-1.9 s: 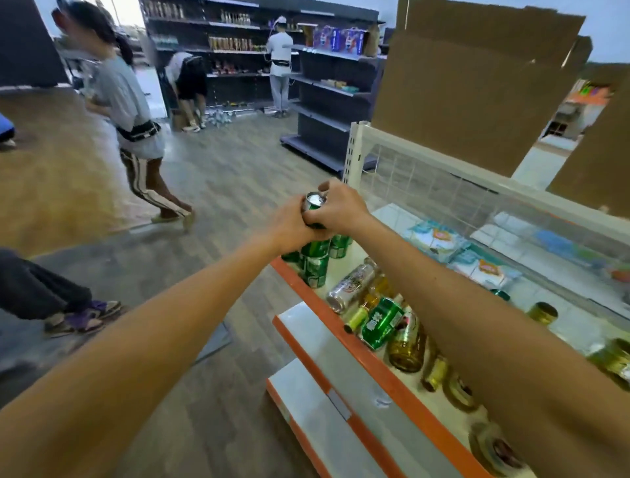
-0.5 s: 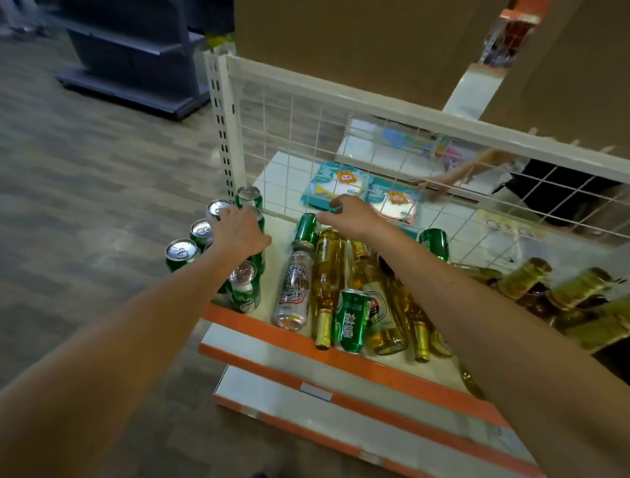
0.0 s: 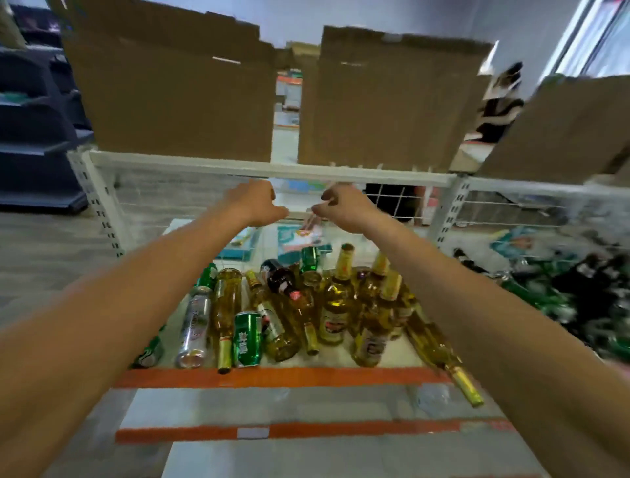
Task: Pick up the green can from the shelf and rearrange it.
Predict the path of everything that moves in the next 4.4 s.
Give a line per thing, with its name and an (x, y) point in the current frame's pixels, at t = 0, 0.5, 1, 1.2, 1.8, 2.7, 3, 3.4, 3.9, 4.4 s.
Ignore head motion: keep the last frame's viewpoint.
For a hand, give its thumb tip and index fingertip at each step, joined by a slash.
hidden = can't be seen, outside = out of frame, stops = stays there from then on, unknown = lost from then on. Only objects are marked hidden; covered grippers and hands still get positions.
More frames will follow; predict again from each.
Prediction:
green soda can: hidden outside outside outside outside outside outside (576, 273) (423, 272) (248, 304)
left hand: (289, 211)/(272, 199) (627, 306)/(587, 279) outside outside outside outside (624, 300)/(598, 287) (530, 282)/(505, 268) (357, 279)/(330, 259) (175, 346)/(149, 315)
right hand: (311, 207)/(324, 199) outside outside outside outside outside outside (583, 275)/(561, 243) (420, 271)/(410, 241) (233, 307)/(239, 273)

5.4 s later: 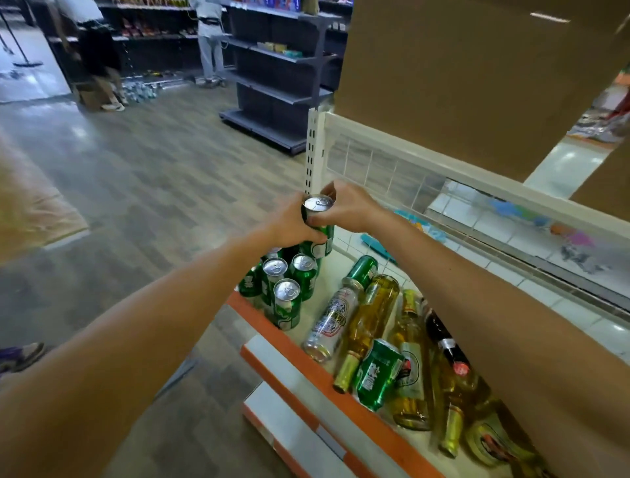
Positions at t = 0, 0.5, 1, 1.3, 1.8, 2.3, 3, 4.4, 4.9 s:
green soda can: (318, 223) (343, 233) (335, 253) stops
left hand: (322, 240)/(312, 210) (356, 240)/(338, 223) (339, 257)/(324, 232) (355, 248)/(348, 228) outside/(624, 278) unknown
right hand: (309, 221)/(321, 201) (372, 217)/(386, 211) (390, 239)/(405, 235) (406, 253)/(424, 248) outside unknown

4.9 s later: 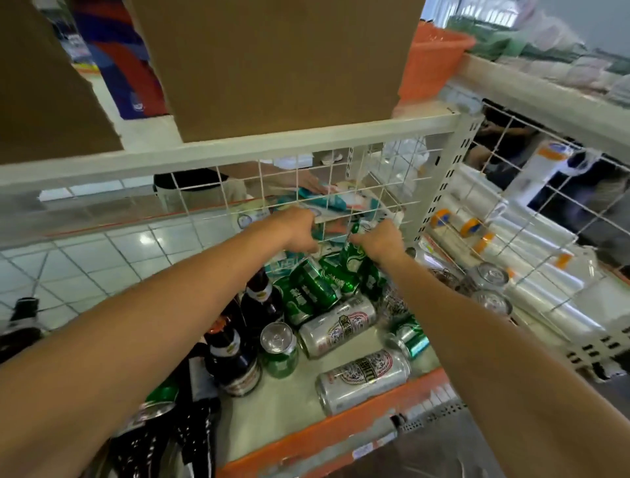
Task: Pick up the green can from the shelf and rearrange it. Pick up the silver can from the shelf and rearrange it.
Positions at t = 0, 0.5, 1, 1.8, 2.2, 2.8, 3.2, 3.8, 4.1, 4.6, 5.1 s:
green soda can: (355, 250) (234, 211) hidden hidden hidden hidden outside hidden hidden hidden hidden
left hand: (319, 250)/(312, 227) (157, 267)/(153, 232) unknown
right hand: (345, 238)/(367, 243) (213, 194)/(260, 153) unknown

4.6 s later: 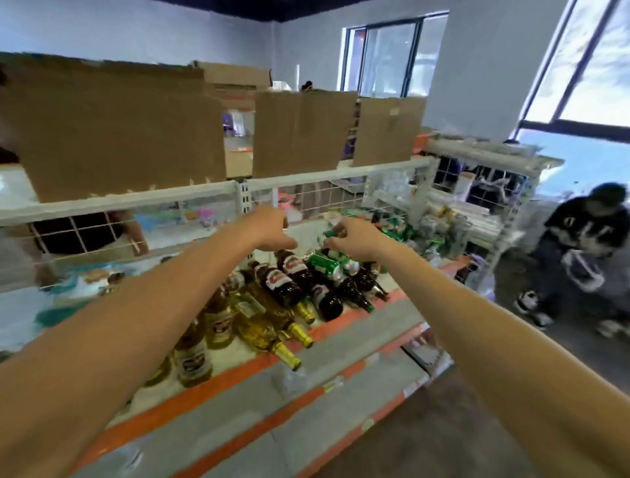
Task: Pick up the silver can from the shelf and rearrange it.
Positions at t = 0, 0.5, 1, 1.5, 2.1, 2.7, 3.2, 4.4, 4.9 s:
green soda can: hidden hidden hidden (412, 229) (412, 229) (413, 224) (415, 183) (158, 353) outside
left hand: (299, 242)/(286, 227) (436, 260)/(425, 249) (442, 220)/(433, 212) (420, 210)/(414, 205) (409, 225)/(404, 221) (402, 222)/(396, 217) (399, 191)/(385, 187) (82, 448)/(21, 447) outside
right hand: (323, 240)/(335, 231) (456, 262)/(463, 258) (462, 229)/(469, 230) (442, 209)/(445, 208) (413, 217)/(416, 216) (411, 220)/(416, 218) (412, 176)/(418, 176) (137, 348)/(144, 329) outside

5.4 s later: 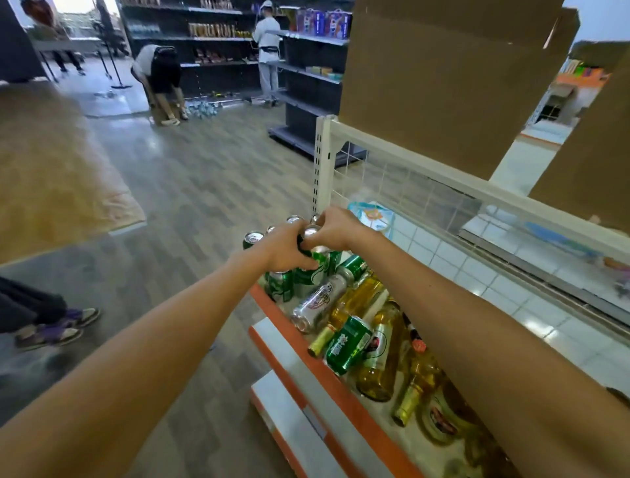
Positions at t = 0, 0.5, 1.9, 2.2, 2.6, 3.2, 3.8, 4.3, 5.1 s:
green soda can: (311, 256) (309, 265) (307, 276) (307, 276) (307, 276) (307, 276) hidden hidden hidden
tall silver beer can: (319, 304) (319, 304) (319, 304) (315, 300) (314, 299) (389, 269) hidden hidden hidden
left hand: (318, 267)/(310, 231) (315, 271)/(302, 248) (299, 273)/(307, 252) (297, 269)/(303, 252) (300, 260)/(300, 249) (362, 256)/(362, 227) outside unknown
right hand: (299, 248)/(318, 242) (329, 238)/(347, 240) (325, 277)/(338, 280) (323, 271)/(336, 277) (316, 277)/(338, 279) (386, 244)/(423, 247) unknown

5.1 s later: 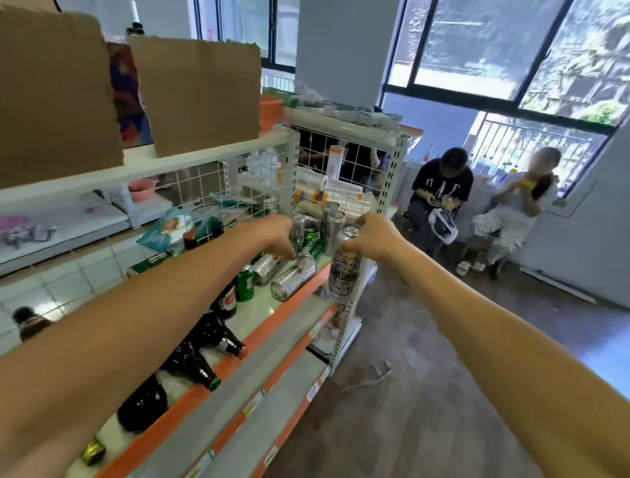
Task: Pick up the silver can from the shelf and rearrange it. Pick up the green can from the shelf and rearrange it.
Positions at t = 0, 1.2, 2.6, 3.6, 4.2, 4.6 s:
tall silver beer can: (345, 261) (297, 175) (280, 218) stops
green soda can: hidden (259, 236) (259, 236) (253, 236) (256, 209) (229, 185)
left hand: (295, 255)/(288, 236) (306, 176)/(293, 162) (262, 216)/(253, 210) (244, 242)/(233, 239) (238, 218)/(223, 218) (206, 213)/(179, 213)
right hand: (335, 248)/(357, 225) (292, 158)/(300, 159) (265, 183)/(266, 182) (269, 242)/(265, 240) (254, 208)/(256, 200) (224, 182)/(229, 174)

